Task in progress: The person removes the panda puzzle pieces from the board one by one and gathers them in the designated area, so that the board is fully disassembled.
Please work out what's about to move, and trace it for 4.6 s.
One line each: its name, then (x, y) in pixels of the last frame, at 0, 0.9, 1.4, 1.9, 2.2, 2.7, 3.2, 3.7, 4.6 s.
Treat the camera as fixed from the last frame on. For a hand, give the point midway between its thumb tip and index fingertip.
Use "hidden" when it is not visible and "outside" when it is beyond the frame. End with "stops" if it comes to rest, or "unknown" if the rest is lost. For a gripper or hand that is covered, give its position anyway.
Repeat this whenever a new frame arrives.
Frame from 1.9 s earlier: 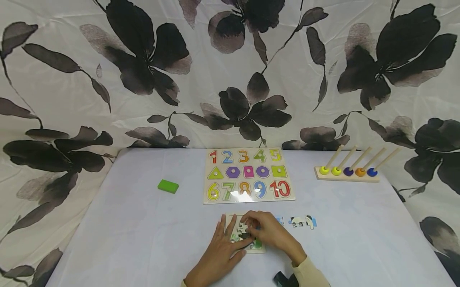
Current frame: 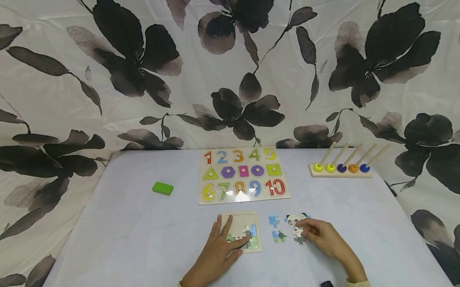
blue panda arm puzzle piece: (252, 230) (252, 230) (252, 230) (250, 230) (250, 231) (250, 231) (253, 228) (264, 227) (307, 228)
right hand: (290, 228) (262, 224) (249, 226) (249, 226) (249, 226) (246, 227) (248, 224) (258, 221) (300, 222)

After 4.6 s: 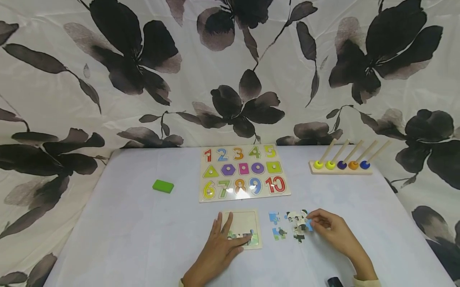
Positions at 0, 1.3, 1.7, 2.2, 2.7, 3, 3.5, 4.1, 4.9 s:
left hand: (241, 240) (241, 241) (241, 240) (241, 240) (237, 243) (236, 244) (235, 247) stops
right hand: (300, 219) (305, 226) (305, 226) (305, 225) (302, 221) (273, 216) (228, 229) (226, 231) (224, 234)

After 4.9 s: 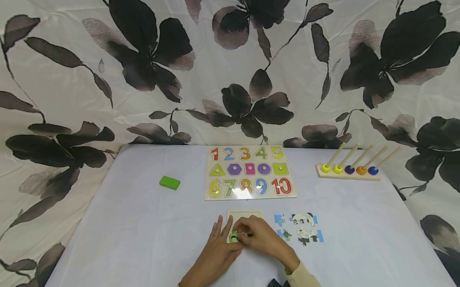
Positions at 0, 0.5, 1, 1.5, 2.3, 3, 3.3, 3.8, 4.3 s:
green corner puzzle piece with panda foot: (234, 238) (234, 236) (240, 232) (273, 229) (290, 245) (289, 255) (289, 255) (289, 255) hidden
right hand: (229, 232) (228, 232) (234, 225) (267, 222) (285, 239) (284, 248) (283, 248) (283, 247) (253, 235)

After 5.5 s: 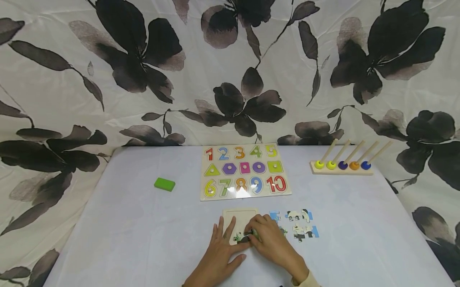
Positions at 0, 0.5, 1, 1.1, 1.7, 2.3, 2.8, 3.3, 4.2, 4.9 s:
black and green panda leg puzzle piece: (242, 238) (242, 239) (241, 239) (241, 239) (252, 229) (292, 231) (301, 248) (303, 251) stops
right hand: (240, 233) (239, 235) (236, 237) (236, 236) (249, 223) (286, 225) (295, 239) (297, 243) (294, 244) (266, 232)

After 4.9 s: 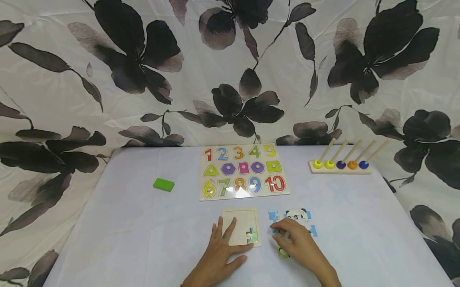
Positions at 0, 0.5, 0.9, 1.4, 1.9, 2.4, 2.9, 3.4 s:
green grass corner puzzle piece: (253, 238) (253, 237) (253, 237) (253, 236) (251, 236) (250, 236) (278, 230) (302, 230)
right hand: (265, 232) (248, 231) (245, 233) (245, 232) (245, 233) (246, 232) (272, 226) (295, 225)

